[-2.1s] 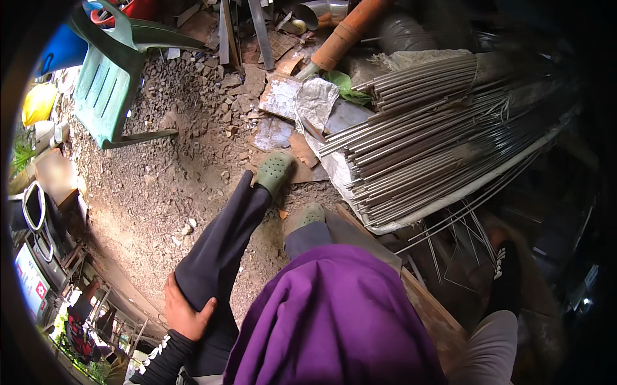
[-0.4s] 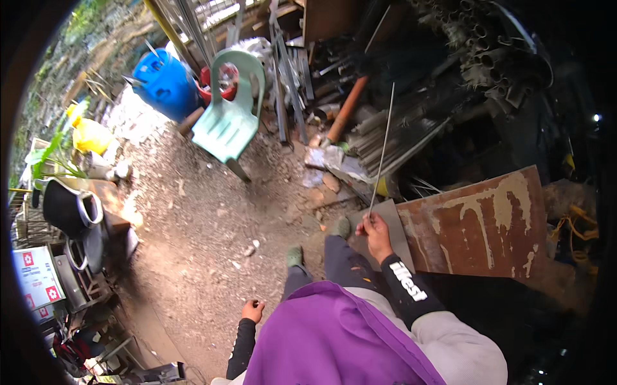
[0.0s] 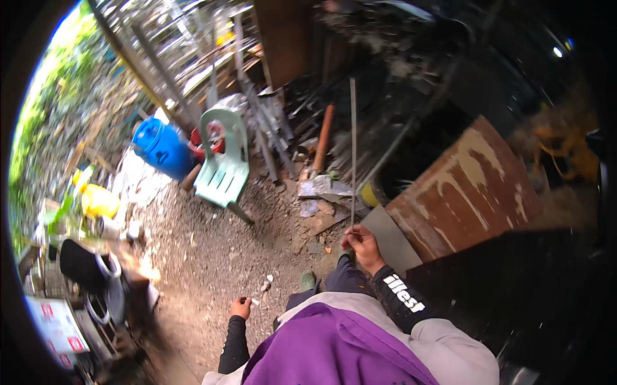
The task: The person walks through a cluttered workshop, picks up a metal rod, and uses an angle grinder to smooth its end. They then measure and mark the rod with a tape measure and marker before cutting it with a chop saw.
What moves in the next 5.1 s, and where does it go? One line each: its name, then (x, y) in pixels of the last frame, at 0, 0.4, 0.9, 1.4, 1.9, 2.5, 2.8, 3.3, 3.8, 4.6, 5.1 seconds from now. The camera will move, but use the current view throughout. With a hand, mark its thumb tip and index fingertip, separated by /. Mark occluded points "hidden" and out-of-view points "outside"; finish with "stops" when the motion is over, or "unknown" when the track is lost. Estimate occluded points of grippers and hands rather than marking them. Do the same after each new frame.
thin metal rod: (354, 159) (504, 171) (524, 200) (528, 214) (463, 252) (465, 328) (486, 328) (512, 326) (508, 314) (514, 314) (551, 339)
left hand: (249, 299)/(246, 299) (254, 272)/(249, 274) (278, 271)/(271, 268) (267, 274)/(263, 273) (337, 251)/(332, 251) (447, 273)/(445, 270) (432, 261)/(428, 260) (515, 239)/(514, 239) (508, 235)/(505, 234) (552, 261)/(550, 261) (560, 289)/(559, 289)
right hand: (348, 235)/(346, 233) (465, 203)/(454, 207) (488, 228)/(480, 229) (495, 240)/(486, 239) (444, 291)/(439, 291) (444, 348)/(440, 347) (461, 337)/(455, 338) (501, 324)/(496, 323) (501, 314)/(499, 315) (516, 301)/(514, 301) (547, 330)/(546, 331)

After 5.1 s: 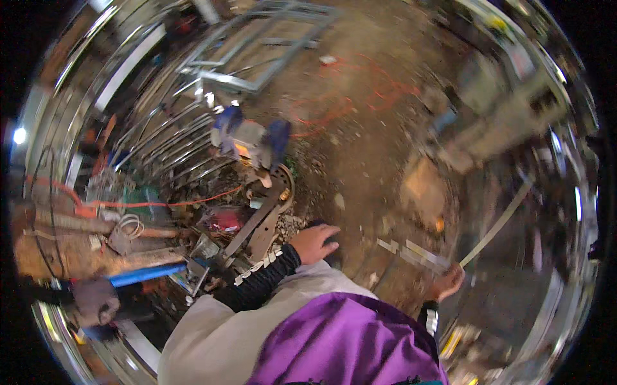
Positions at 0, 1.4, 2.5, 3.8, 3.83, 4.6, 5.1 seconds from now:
thin metal rod: (496, 226) (332, 15) hidden (118, 120) (112, 122) (55, 186) (58, 207)
left hand: (335, 247)/(337, 230) (288, 67)/(279, 73) (176, 68)/(172, 79) (98, 140)/(96, 146) (96, 140)/(95, 146) (59, 175)/(61, 177) (60, 207)/(62, 208)
right hand: (456, 270)/(455, 265) (339, 30)/(340, 32) (237, 59)/(240, 58) (126, 112)/(128, 112) (119, 116)/(121, 116) (63, 171)/(63, 172) (64, 184)/(68, 186)

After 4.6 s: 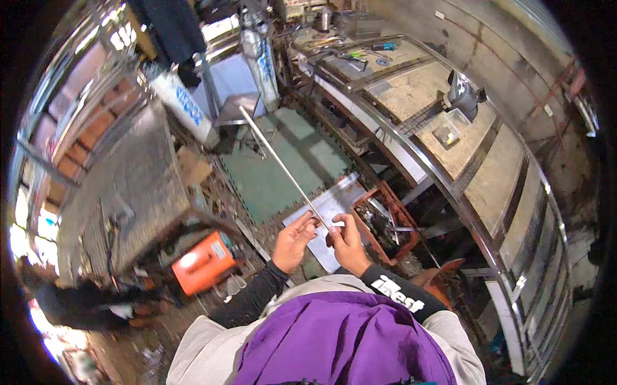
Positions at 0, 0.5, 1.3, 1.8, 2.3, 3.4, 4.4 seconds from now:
thin metal rod: (285, 169) (281, 106) (290, 65) (292, 67) (288, 70) (326, 75) (334, 61)
teal angle grinder: (383, 47) (383, 47) (383, 47) (383, 47) (385, 45) (271, 92) (297, 93)
left hand: (310, 225)/(312, 213) (264, 133)/(264, 140) (272, 72)/(273, 74) (273, 69)/(271, 74) (266, 67)/(264, 71) (322, 63)/(323, 67) (330, 52)/(332, 55)
right hand: (332, 228)/(334, 221) (325, 160)/(324, 173) (323, 68)/(324, 73) (397, 57)/(397, 62) (385, 49)/(384, 53) (261, 90)/(279, 93) (298, 94)/(302, 106)

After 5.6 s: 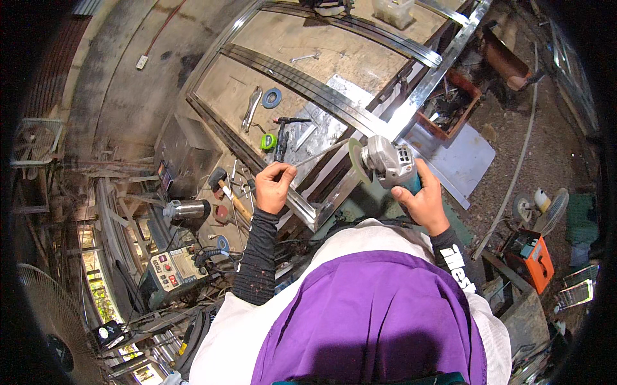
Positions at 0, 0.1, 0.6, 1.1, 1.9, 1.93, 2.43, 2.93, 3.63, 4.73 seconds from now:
thin metal rod: (304, 162) (309, 159) (352, 169) (350, 173) (348, 174) (345, 175) (348, 173) (301, 129) (352, 166) (355, 157)
teal angle grinder: (397, 175) (404, 175) (441, 193) (435, 191) (434, 186) (432, 185) (437, 189) (452, 188) (458, 212) (437, 184)
left hand: (295, 169)/(293, 171) (302, 165)/(299, 166) (353, 170)/(350, 170) (364, 168)/(362, 168) (365, 168)/(363, 167) (366, 168)/(364, 168) (369, 168)/(367, 168) (300, 128)/(305, 127) (331, 163)/(335, 170) (371, 155)/(367, 156)
right hand: (392, 189)/(403, 165) (403, 177)/(407, 163) (452, 179)/(442, 190) (447, 177)/(438, 191) (445, 172)/(438, 186) (446, 172)/(440, 185) (453, 170)/(444, 185) (468, 174)/(455, 187) (471, 203)/(458, 211) (442, 171)/(438, 179)

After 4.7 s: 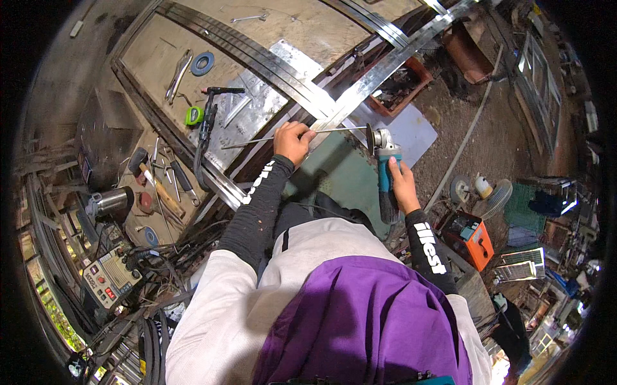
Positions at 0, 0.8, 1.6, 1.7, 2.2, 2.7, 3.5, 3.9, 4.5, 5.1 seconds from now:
thin metal rod: (294, 136) (293, 134) (291, 132) (292, 131) (278, 139) (215, 195) (239, 239) (232, 231) (224, 238) (233, 261)
teal angle grinder: (388, 173) (398, 169) (390, 159) (390, 159) (398, 177) (372, 93) (321, 38) (322, 40) (311, 37) (311, 37)
left hand: (313, 134)/(308, 135) (316, 133)/(310, 132) (316, 125)/(307, 131) (317, 124)/(307, 131) (307, 116)/(301, 126) (217, 203)/(218, 204) (250, 250)/(255, 251) (245, 245)/(249, 246) (233, 254)/(237, 256) (242, 274)/(242, 274)
right hand: (392, 159)/(386, 164) (396, 159)/(401, 164) (381, 158)/(400, 159) (381, 159)/(399, 159) (405, 168)/(399, 173) (369, 86)/(368, 93) (319, 29)/(318, 34) (321, 39)/(326, 37) (212, 110)/(202, 106) (166, 130)/(165, 125)

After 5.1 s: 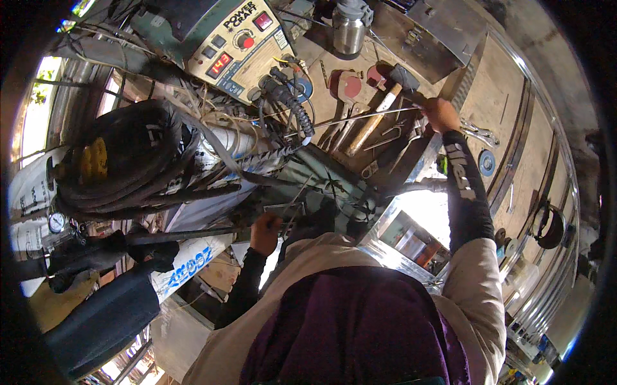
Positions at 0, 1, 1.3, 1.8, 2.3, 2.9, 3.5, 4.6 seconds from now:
thin metal rod: (289, 204) (434, 193) (461, 223) (450, 215) (472, 251) (466, 250) (462, 251) (478, 283)
green tape measure: hidden (454, 234) (471, 260) (472, 288) (468, 286) (464, 283) (461, 286) (459, 325)
marker with grey cap: (413, 98) (455, 220) (481, 254) (483, 278) (478, 278) (470, 280) (465, 284) (532, 304)
left hand: (279, 220)/(276, 218) (445, 219)/(443, 205) (465, 238)/(462, 231) (451, 198)/(457, 195) (473, 255)/(478, 238) (468, 253)/(470, 247) (466, 250)/(466, 244) (477, 286)/(484, 282)
right hand: (430, 113)/(435, 110) (447, 238)/(458, 217) (466, 266)/(484, 246) (477, 280)/(470, 274) (470, 283)/(467, 272) (464, 285)/(461, 275) (459, 291)/(458, 279) (521, 319)/(534, 293)

